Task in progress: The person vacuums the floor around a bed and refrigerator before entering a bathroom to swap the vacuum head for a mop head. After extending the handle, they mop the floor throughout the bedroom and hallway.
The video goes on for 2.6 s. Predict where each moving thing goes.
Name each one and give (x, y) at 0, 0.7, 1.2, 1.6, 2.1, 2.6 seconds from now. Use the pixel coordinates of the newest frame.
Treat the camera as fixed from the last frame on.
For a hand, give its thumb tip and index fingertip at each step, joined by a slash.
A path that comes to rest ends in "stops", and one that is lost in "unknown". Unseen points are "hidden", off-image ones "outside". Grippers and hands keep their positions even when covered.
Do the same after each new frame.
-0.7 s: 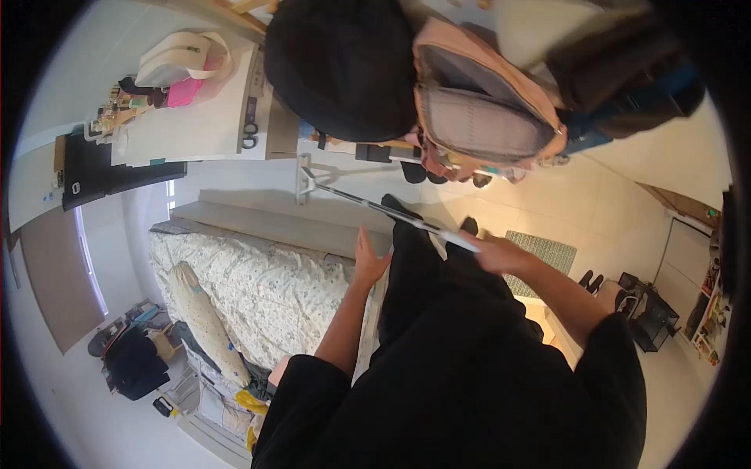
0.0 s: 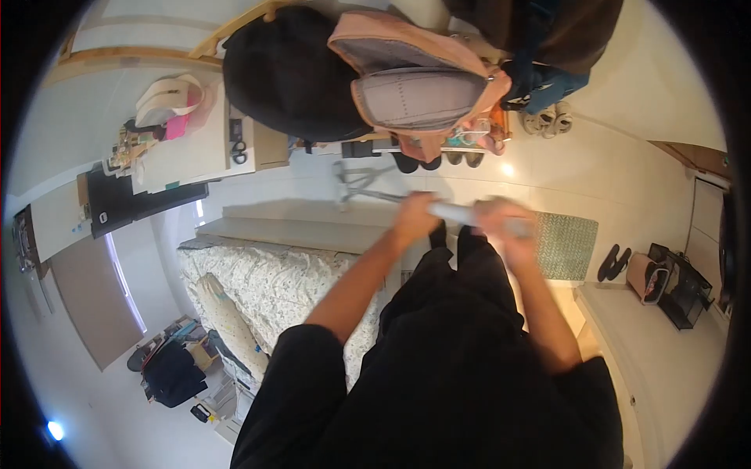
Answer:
gray long-handled mop: (428, 206) (412, 241) (462, 271) (460, 280) (560, 248) (679, 244)
left hand: (441, 210)/(442, 207) (413, 236)/(418, 229) (474, 271)/(479, 264) (467, 270)/(467, 263) (542, 239)/(541, 239) (661, 251)/(663, 247)
right hand: (485, 225)/(488, 230) (454, 273)/(461, 275) (537, 349)/(546, 347) (509, 365)/(527, 359) (623, 299)/(634, 296) unknown

